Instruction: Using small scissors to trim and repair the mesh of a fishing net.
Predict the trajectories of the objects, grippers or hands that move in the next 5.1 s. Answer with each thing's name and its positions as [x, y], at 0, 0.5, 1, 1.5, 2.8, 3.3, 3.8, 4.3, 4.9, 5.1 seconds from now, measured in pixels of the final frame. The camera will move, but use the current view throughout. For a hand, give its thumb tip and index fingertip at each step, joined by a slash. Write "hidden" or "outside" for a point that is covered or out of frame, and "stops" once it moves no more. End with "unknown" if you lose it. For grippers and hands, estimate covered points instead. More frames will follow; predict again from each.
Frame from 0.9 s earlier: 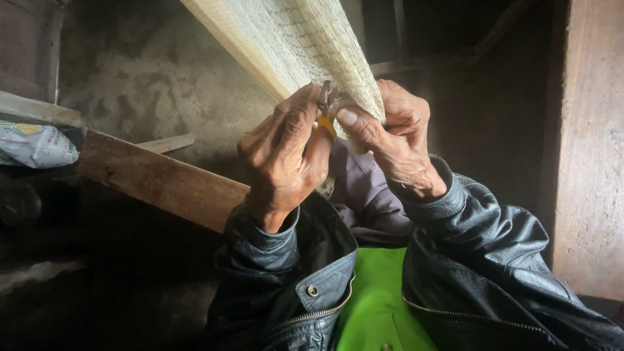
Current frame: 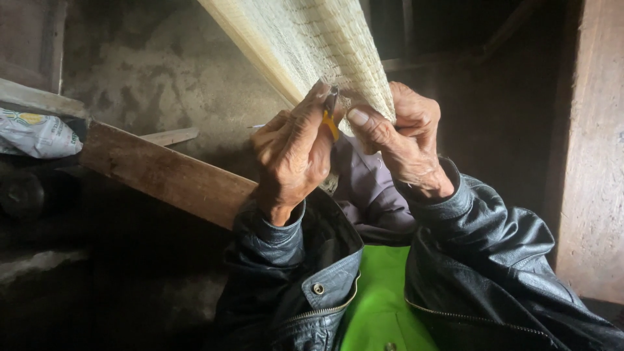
small yellow-handled scissors: [330, 115] [297, 129] [289, 94] [249, 128] [242, 127] [250, 124] [238, 143] [235, 141] [231, 146] [225, 148]
cream mesh fishing net: [312, 51] [314, 51] [301, 30] [311, 35] [329, 40] [320, 44] [304, 58] [317, 56] [312, 57] [295, 62]
left hand: [322, 110]/[322, 92] [320, 133]/[296, 112] [327, 104]/[294, 88] [283, 121]/[255, 120] [278, 123]/[248, 121] [286, 126]/[255, 120] [273, 151]/[246, 139] [268, 148]/[244, 136] [267, 145]/[240, 140] [260, 145]/[237, 141]
right hand: [353, 116]/[346, 105] [358, 113]/[355, 111] [360, 107]/[362, 118] [398, 80]/[380, 82] [436, 41]/[443, 33] [408, 66]/[395, 52] [381, 65]/[359, 69] [346, 98]/[373, 85] [347, 84]/[365, 102] [344, 89]/[332, 70]

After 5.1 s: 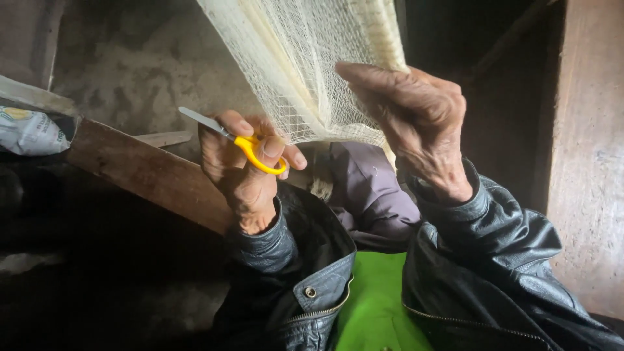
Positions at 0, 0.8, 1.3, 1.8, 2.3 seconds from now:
small yellow-handled scissors: [240, 141] [242, 154] [241, 152] stops
cream mesh fishing net: [314, 63] [289, 72] [290, 72] [286, 73] [289, 77]
left hand: [274, 141]/[252, 135] [277, 158]/[256, 146] [275, 155]/[253, 144] stops
right hand: [358, 91]/[348, 73] [324, 113]/[331, 110] [322, 101]/[320, 91] [317, 94]/[311, 86] [315, 108]/[316, 104]

